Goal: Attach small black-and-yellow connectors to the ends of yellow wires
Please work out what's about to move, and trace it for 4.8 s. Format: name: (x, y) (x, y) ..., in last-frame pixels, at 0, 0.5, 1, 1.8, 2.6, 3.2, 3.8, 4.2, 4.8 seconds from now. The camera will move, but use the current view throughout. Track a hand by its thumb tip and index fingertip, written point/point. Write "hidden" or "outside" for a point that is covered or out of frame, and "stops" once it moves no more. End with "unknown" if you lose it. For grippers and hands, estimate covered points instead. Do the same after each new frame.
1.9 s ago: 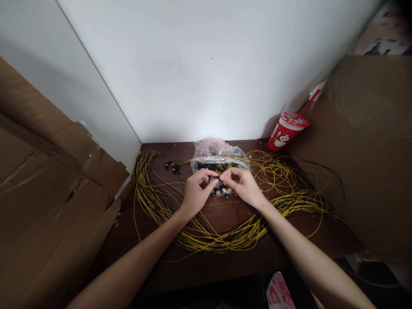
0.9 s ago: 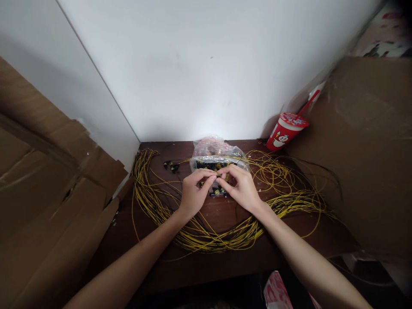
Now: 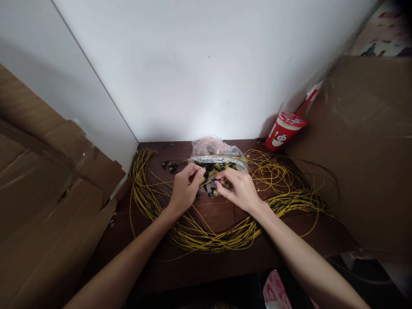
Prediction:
single yellow wire: (207, 181) (211, 176) (209, 185) (208, 188) (205, 194) (205, 190) (209, 177) (203, 180) (201, 180)
left hand: (205, 170)/(204, 177) (207, 172)/(206, 184) (210, 177)/(211, 179) (213, 178)/(210, 190) (213, 178)/(210, 192) (208, 176)/(212, 183) (209, 177)/(205, 190) (213, 179)/(208, 194) (211, 177)/(210, 193)

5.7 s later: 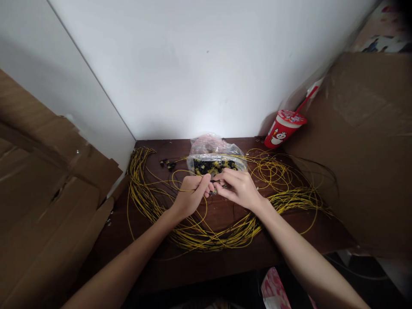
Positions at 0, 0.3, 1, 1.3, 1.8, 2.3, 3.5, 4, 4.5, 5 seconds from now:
single yellow wire: (196, 188) (203, 182) (195, 189) (195, 192) (206, 189) (205, 161) (198, 185) (209, 172) (211, 161) (213, 158)
small black connector: (214, 180) (226, 168) (216, 178) (215, 181) (230, 164) (237, 159) (217, 173) (224, 166) (236, 156) (237, 154)
left hand: (211, 176)/(213, 193) (212, 176)/(215, 196) (214, 179)/(214, 193) (214, 179)/(211, 194) (218, 187)/(213, 209) (179, 151)/(176, 182) (212, 179)/(213, 181) (208, 175)/(207, 182) (194, 165)/(193, 171) (196, 161)/(196, 165)
right hand: (217, 184)/(215, 182) (227, 171)/(226, 169) (219, 180)/(217, 179) (217, 185)/(215, 183) (231, 168)/(228, 163) (239, 163)/(238, 158) (218, 173)/(216, 169) (225, 169)/(224, 165) (238, 157)/(237, 154) (240, 153)/(239, 152)

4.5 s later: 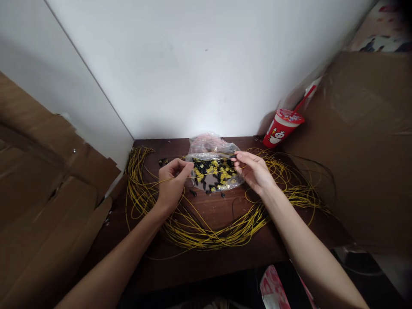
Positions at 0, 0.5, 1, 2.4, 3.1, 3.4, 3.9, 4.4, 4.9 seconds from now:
single yellow wire: (209, 160) (211, 157) (202, 178) (202, 184) (205, 177) (204, 183) (203, 186) (209, 192) (210, 188)
small black connector: (234, 155) (236, 153) (220, 168) (220, 167) (226, 161) (220, 166) (211, 175) (206, 173) (205, 171)
left hand: (193, 164)/(192, 170) (194, 160)/(194, 164) (204, 170)/(206, 170) (213, 187)/(208, 191) (214, 191)/(209, 194) (213, 179)/(212, 188) (215, 180)/(212, 176) (211, 176)/(207, 173) (208, 174)/(207, 172)
right hand: (236, 156)/(235, 154) (239, 152)/(237, 151) (221, 166)/(222, 167) (218, 172)/(221, 163) (224, 165)/(228, 160) (218, 171)/(220, 164) (212, 176)/(215, 170) (211, 184)/(214, 189) (213, 181)/(213, 184)

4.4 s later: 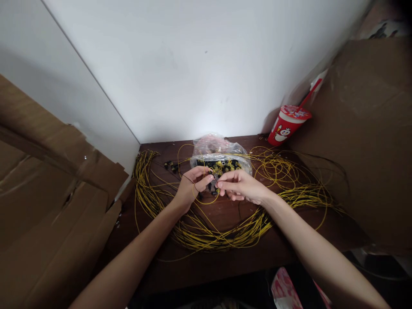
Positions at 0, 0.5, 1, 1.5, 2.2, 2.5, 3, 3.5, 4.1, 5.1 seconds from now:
single yellow wire: (215, 192) (215, 189) (216, 189) (215, 191) (214, 191) (215, 193) (216, 193) (219, 195) (218, 195) (207, 191)
left hand: (216, 177)/(212, 174) (213, 175)/(212, 173) (213, 175)/(212, 172) (215, 176)/(213, 173) (215, 176)/(214, 173) (218, 180)/(216, 178) (218, 181)/(217, 179) (219, 183)/(218, 181) (218, 183)/(217, 182) (214, 177)/(215, 178)
right hand: (216, 185)/(219, 190) (218, 181)/(218, 185) (216, 187)/(216, 188) (215, 193)/(214, 195) (222, 172)/(220, 171) (220, 174)/(220, 176) (219, 176)/(222, 178) (219, 178)/(220, 181) (215, 179)/(217, 181) (218, 188)/(216, 191)

